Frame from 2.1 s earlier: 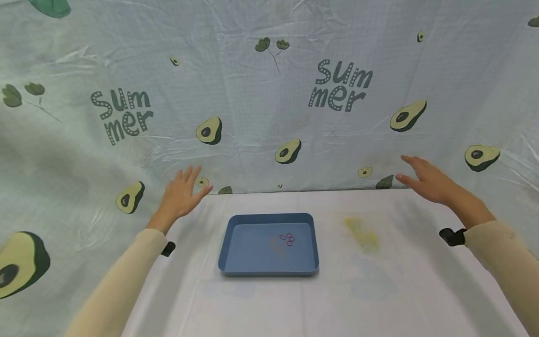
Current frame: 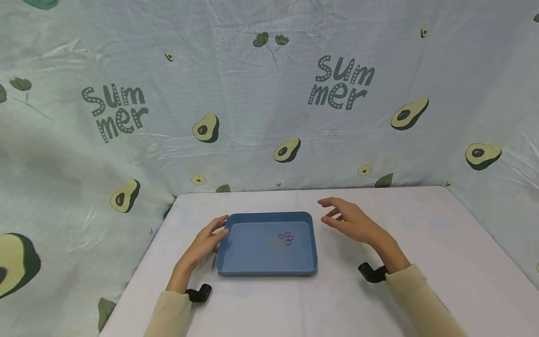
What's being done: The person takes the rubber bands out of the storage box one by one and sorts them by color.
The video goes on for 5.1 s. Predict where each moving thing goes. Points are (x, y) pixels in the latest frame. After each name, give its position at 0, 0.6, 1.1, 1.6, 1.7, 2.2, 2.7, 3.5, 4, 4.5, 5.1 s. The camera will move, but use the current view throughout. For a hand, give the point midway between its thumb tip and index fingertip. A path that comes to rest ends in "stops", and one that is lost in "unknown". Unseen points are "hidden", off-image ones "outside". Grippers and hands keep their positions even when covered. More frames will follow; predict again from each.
yellow rubber band: (281, 250) (281, 250) (281, 250) (281, 250) (281, 250) (281, 250) (283, 253) (285, 257) (284, 254) (288, 247) (296, 237)
right hand: (315, 211) (304, 216) (291, 217) (279, 229) (277, 233) (278, 255) (279, 258) (281, 261) (280, 256) (286, 247) (293, 236)

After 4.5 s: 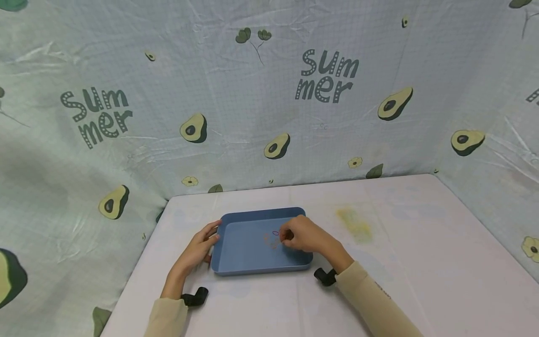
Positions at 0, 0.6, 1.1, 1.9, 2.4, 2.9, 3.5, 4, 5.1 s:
yellow rubber band: (281, 243) (289, 233) (298, 223) (332, 215) (342, 215) (348, 217) (345, 220) stops
right hand: (279, 243) (286, 232) (296, 223) (329, 215) (339, 215) (345, 216) (342, 220) stops

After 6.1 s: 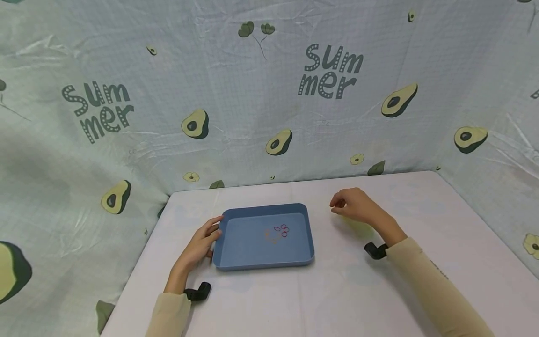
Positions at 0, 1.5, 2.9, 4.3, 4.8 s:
right hand: (328, 209) (288, 216) (267, 226) (264, 232) (264, 231)

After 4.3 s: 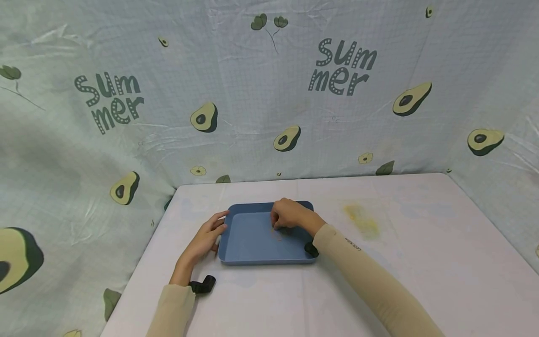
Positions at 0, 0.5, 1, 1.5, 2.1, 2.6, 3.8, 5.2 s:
yellow rubber band: (274, 229) (274, 228) (275, 226) (277, 220) (293, 212) (319, 210) (357, 214) (364, 218)
right hand: (270, 228) (270, 227) (271, 223) (273, 219) (291, 213) (315, 210) (354, 212) (359, 215)

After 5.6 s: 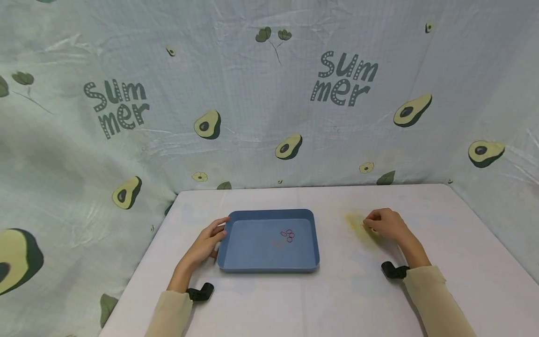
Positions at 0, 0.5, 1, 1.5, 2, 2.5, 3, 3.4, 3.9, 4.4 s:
right hand: (361, 224) (360, 222) (356, 218) (346, 216) (329, 218) (303, 220) (281, 222) (277, 231) (279, 237) (279, 239)

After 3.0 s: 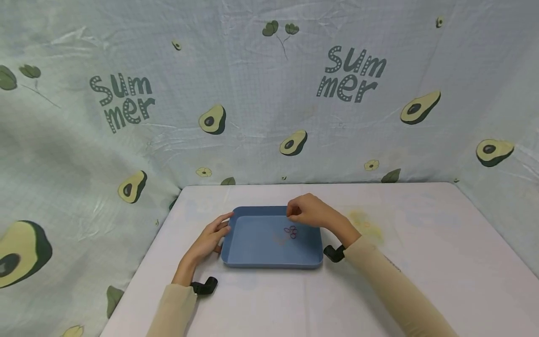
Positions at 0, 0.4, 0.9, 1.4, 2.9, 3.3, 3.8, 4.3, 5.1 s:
yellow rubber band: (287, 237) (287, 237) (287, 237) (287, 237) (288, 237) (287, 234) (289, 230) (300, 226) (331, 217)
right hand: (285, 219) (281, 227) (283, 233) (283, 235) (284, 235) (282, 233) (286, 229) (297, 226) (328, 217)

